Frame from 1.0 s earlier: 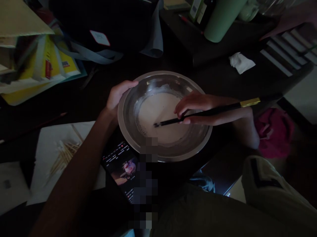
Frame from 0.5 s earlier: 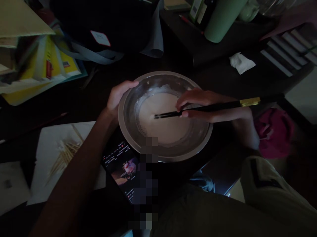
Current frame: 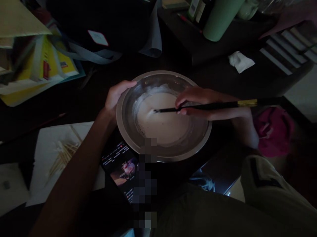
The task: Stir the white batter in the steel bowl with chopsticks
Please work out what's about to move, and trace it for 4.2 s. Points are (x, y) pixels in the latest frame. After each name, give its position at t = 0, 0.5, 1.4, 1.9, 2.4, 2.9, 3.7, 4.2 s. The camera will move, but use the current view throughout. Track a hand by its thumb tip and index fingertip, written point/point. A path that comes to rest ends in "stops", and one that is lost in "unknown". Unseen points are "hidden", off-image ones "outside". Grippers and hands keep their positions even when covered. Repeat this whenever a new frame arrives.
pair of black chopsticks with gold bands: (209, 107) (210, 102) (215, 97) (223, 92) (222, 91) (234, 90) (218, 95) (221, 93)
right hand: (183, 113)/(178, 111) (184, 107)/(180, 108) (185, 105)/(182, 107) (189, 104)/(186, 106) (190, 105)/(186, 106) (196, 108)/(192, 110) (189, 107)/(184, 107) (192, 107)/(186, 107)

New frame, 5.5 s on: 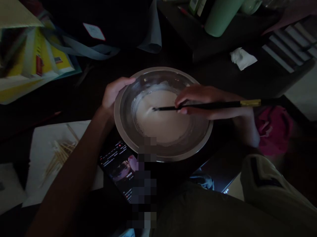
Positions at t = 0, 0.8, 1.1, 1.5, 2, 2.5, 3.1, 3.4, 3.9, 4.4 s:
pair of black chopsticks with gold bands: (211, 106) (211, 108) (236, 87) (240, 91) (235, 96) (234, 100) (214, 105) (229, 95) (220, 100) (212, 107)
right hand: (185, 113)/(178, 111) (189, 120)/(182, 117) (196, 102)/(190, 104) (197, 104)/(193, 107) (198, 111)/(192, 112) (198, 115)/(191, 115) (189, 115)/(183, 115) (196, 111)/(189, 112) (190, 114)/(184, 114) (187, 117)/(181, 116)

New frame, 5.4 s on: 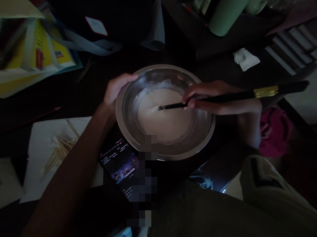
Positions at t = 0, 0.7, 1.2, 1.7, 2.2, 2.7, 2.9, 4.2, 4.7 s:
pair of black chopsticks with gold bands: (220, 99) (241, 97) (226, 105) (217, 111) (213, 110) (218, 102) (246, 97) (250, 96) (223, 108)
right hand: (189, 107)/(184, 107) (198, 113)/(194, 115) (194, 120)/(189, 120) (192, 124)/(186, 122) (188, 117)/(182, 115) (189, 109)/(183, 107) (199, 115)/(197, 115) (200, 112)/(193, 113) (193, 120)/(187, 120)

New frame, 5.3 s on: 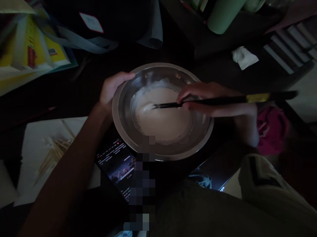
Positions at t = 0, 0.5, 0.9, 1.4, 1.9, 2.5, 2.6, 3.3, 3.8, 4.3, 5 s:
pair of black chopsticks with gold bands: (214, 101) (229, 87) (223, 90) (228, 90) (236, 92) (245, 98) (222, 111) (231, 92) (230, 92) (241, 89) (222, 106)
right hand: (188, 106)/(182, 105) (194, 99)/(189, 101) (191, 102)/(186, 101) (194, 100)/(188, 101) (197, 101)/(193, 103) (200, 113)/(193, 114) (191, 122)/(183, 120) (196, 97)/(191, 99) (196, 97)/(190, 100) (197, 102)/(191, 104) (192, 114)/(183, 111)

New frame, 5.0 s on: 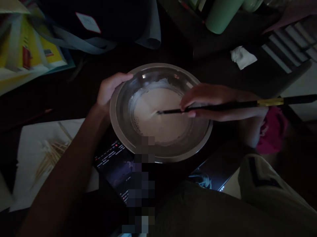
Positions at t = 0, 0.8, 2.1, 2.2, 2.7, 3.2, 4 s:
pair of black chopsticks with gold bands: (221, 107) (216, 115) (213, 114) (220, 102) (232, 94) (241, 98) (237, 92)
right hand: (191, 115)/(182, 112) (191, 123)/(182, 120) (188, 120)/(182, 119) (190, 106)/(184, 108) (193, 102)/(188, 106) (197, 109)/(191, 112) (197, 100)/(192, 105)

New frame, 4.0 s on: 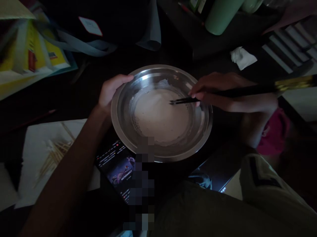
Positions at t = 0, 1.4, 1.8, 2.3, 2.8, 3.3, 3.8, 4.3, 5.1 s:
pair of black chopsticks with gold bands: (235, 92) (235, 95) (229, 92) (238, 91) (239, 96) (230, 107) (216, 115) (215, 110) (220, 106)
right hand: (196, 101)/(191, 105) (196, 106)/(190, 108) (193, 101)/(187, 103) (196, 101)/(192, 107) (194, 110)/(190, 114) (193, 120)/(187, 121) (191, 127)/(182, 124) (190, 118)/(182, 117) (190, 121)/(184, 120)

